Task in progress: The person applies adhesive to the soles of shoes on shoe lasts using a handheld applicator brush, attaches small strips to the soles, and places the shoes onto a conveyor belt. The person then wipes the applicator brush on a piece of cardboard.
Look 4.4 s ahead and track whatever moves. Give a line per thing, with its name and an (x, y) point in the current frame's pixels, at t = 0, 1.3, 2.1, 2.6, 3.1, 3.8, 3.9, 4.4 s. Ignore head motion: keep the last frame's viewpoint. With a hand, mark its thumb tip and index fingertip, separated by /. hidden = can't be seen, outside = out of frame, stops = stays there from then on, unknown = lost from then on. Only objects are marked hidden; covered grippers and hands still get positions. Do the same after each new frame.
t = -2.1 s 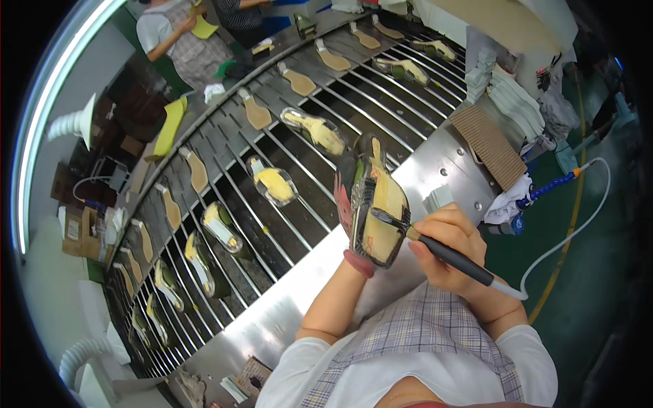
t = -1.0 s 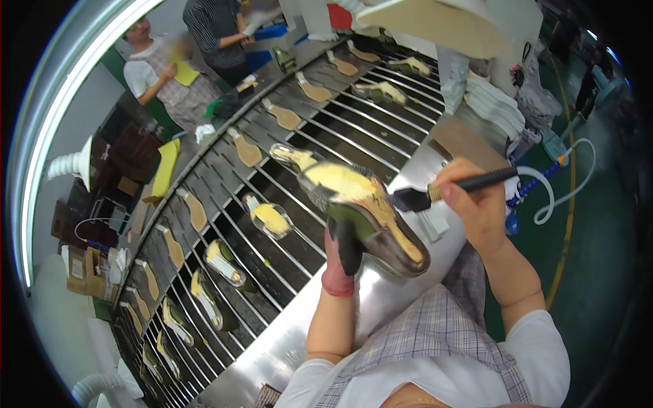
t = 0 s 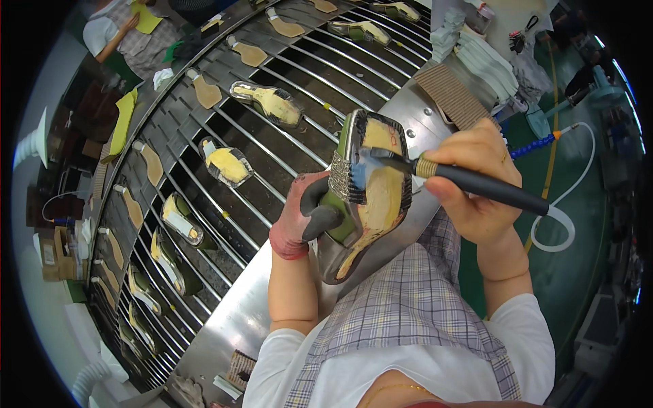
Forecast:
green and silver shoe on a last: (369, 194) (371, 189) (369, 191) (358, 181) (352, 176) (343, 177) stops
black glue applicator brush with hose: (454, 176) (455, 166) (447, 166) (437, 195) (424, 234) (419, 228) (414, 220) (414, 225)
left hand: (341, 216)/(350, 184) (349, 196)/(361, 180) (342, 187)/(359, 178) (330, 171)/(351, 163) (318, 157)/(334, 140) (310, 156)/(328, 138) (311, 156)/(328, 137) (319, 154)/(330, 133)
right hand: (413, 185)/(434, 158) (415, 192)/(424, 167) (418, 190)/(423, 156) (402, 211)/(411, 181) (393, 234)/(399, 211) (388, 240)/(392, 215) (387, 229)/(392, 203) (381, 242)/(388, 213)

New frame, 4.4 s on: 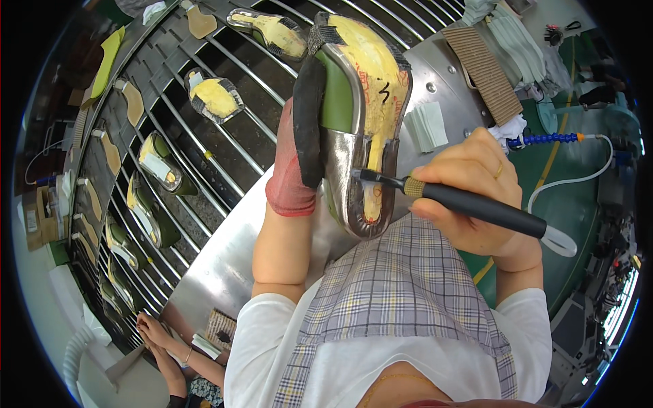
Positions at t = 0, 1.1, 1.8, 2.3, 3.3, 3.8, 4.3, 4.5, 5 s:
green and silver shoe on a last: (360, 120) (392, 65) (374, 138) (370, 145) (350, 144) (387, 166) (290, 95) (300, 102) (294, 103)
black glue applicator brush with hose: (451, 198) hidden (508, 55) (530, 41) (544, 24) outside (505, 85) (485, 99) (458, 101)
left hand: (335, 87)/(349, 66) (364, 98)/(396, 82) (340, 116)/(366, 111) (312, 128)/(358, 124) (312, 127)/(352, 124) (349, 152)/(370, 144) (260, 88)/(298, 63) (272, 96)/(307, 74) (250, 111)/(301, 79)
right hand: (405, 211)/(421, 177) (419, 193)/(415, 162) (482, 62)/(471, 51) (490, 50)/(479, 36) (521, 44)/(499, 44) outside (492, 80)/(488, 77) (475, 92)/(470, 93) (448, 96)/(441, 104)

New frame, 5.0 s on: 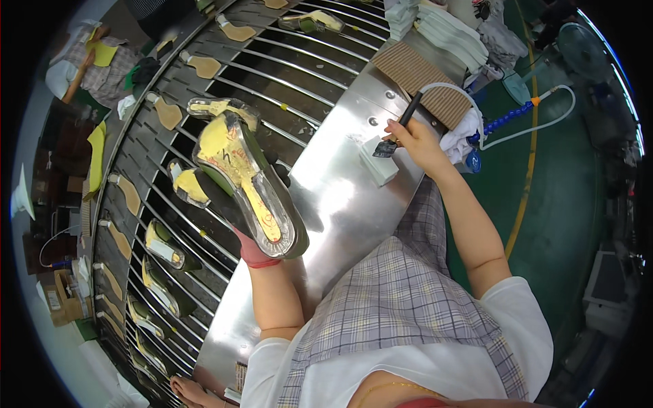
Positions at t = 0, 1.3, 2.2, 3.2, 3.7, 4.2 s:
green and silver shoe on a last: (248, 184) (305, 173) (272, 99) (287, 66) stops
black glue applicator brush with hose: (400, 123) (375, 198) (427, 109) (419, 90) (377, 151) (358, 157)
small white strip: (375, 158) (333, 189) (284, 95) (291, 59) stops
large corrugated cardboard sheet: (421, 84) (421, 84) (421, 84) (404, 70) (340, 194) (321, 191)
left hand: (217, 199)/(248, 162) (278, 170)/(295, 149) (239, 99)/(251, 82) (265, 121)/(273, 109) (241, 188)/(248, 165) (344, 215)/(311, 190)
right hand: (388, 124)/(387, 132) (348, 216)/(355, 186) (409, 106)/(408, 102) (426, 99)/(420, 78) (377, 165)/(367, 161) (351, 166)/(339, 158)

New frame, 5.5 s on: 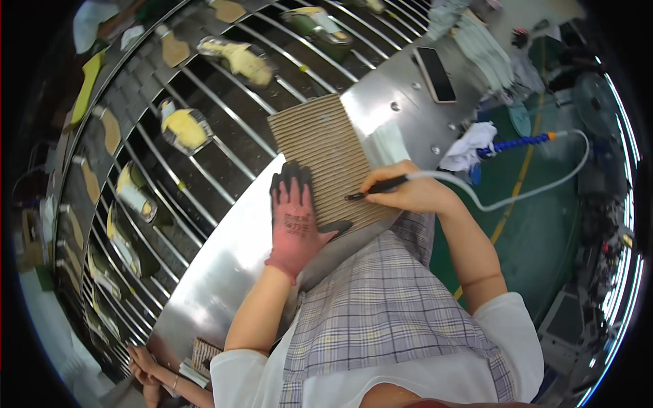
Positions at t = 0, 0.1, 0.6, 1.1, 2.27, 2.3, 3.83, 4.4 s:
black glue applicator brush with hose: (380, 187) (388, 172) (346, 125) (377, 174) (345, 114) (353, 109) (346, 136) (365, 162)
large corrugated cardboard sheet: (329, 163) (324, 170) (326, 181) (325, 180) hidden hidden (330, 175) (330, 160)
left hand: (337, 231)/(301, 183) (329, 239)/(295, 190) (309, 186)/(287, 159) (313, 186)/(289, 159) unknown
right hand: (371, 200)/(367, 191) (373, 185)/(368, 173) (332, 117)/(336, 114) (357, 181)/(362, 176) (326, 111)/(332, 112) (333, 106)/(339, 108) (324, 148)/(328, 142) (359, 174)/(358, 168)

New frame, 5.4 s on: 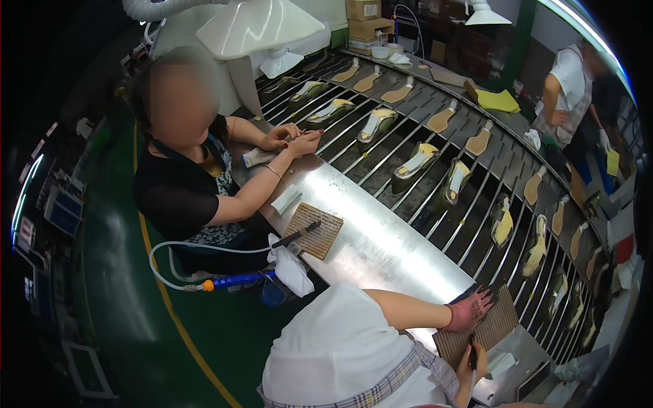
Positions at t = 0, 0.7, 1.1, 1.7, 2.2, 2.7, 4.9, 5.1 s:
black glue applicator brush with hose: (473, 354) (475, 354) (515, 343) (523, 305) (503, 284) (476, 312) (532, 336) (533, 336)
large corrugated cardboard sheet: (477, 326) (474, 329) (483, 331) (479, 335) (470, 338) (480, 331) (520, 249) (528, 259)
left hand: (478, 322)/(489, 302) (468, 318)/(481, 297) (500, 301)/(508, 288) (474, 202)/(491, 204) (473, 304)/(485, 283) (463, 321)/(486, 298) (492, 216)/(495, 216) (499, 228)/(504, 227)
right hand: (469, 349)/(475, 345) (470, 348)/(471, 349) (511, 335)/(516, 333) (518, 294)/(518, 291) (506, 281)/(501, 272) (476, 310)/(476, 303) (530, 325)/(542, 315) (533, 317)/(540, 307)

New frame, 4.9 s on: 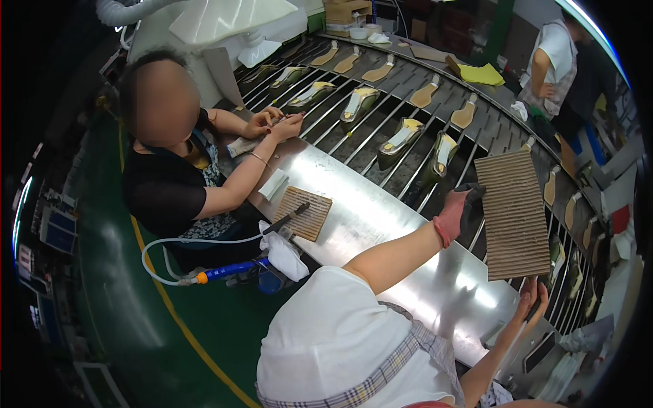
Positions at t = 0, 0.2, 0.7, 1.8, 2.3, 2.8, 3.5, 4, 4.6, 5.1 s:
black glue applicator brush with hose: (534, 306) (535, 305) (544, 325) hidden hidden hidden outside outside (520, 406) (544, 381)
large corrugated cardboard sheet: (513, 215) (523, 225) (532, 250) (545, 292) (545, 296) (543, 313) (543, 367) (537, 364) (542, 363) (562, 341)
left hand: (482, 186)/(486, 186) (490, 197)/(496, 196) (502, 224)/(508, 223) (476, 279)/(487, 255) (479, 277)/(485, 259) (472, 272)/(480, 253) (534, 281)/(550, 260) (531, 286)/(554, 264) (541, 255)/(543, 244) (531, 198)/(555, 225)
right hand: (530, 295)/(541, 284) (533, 286)/(539, 276) (548, 307)/(547, 298) (544, 343)/(557, 336) (547, 343)/(555, 339) (538, 369)/(547, 365) outside (522, 405)/(525, 407) (528, 398)/(526, 407) (559, 368)/(555, 360)

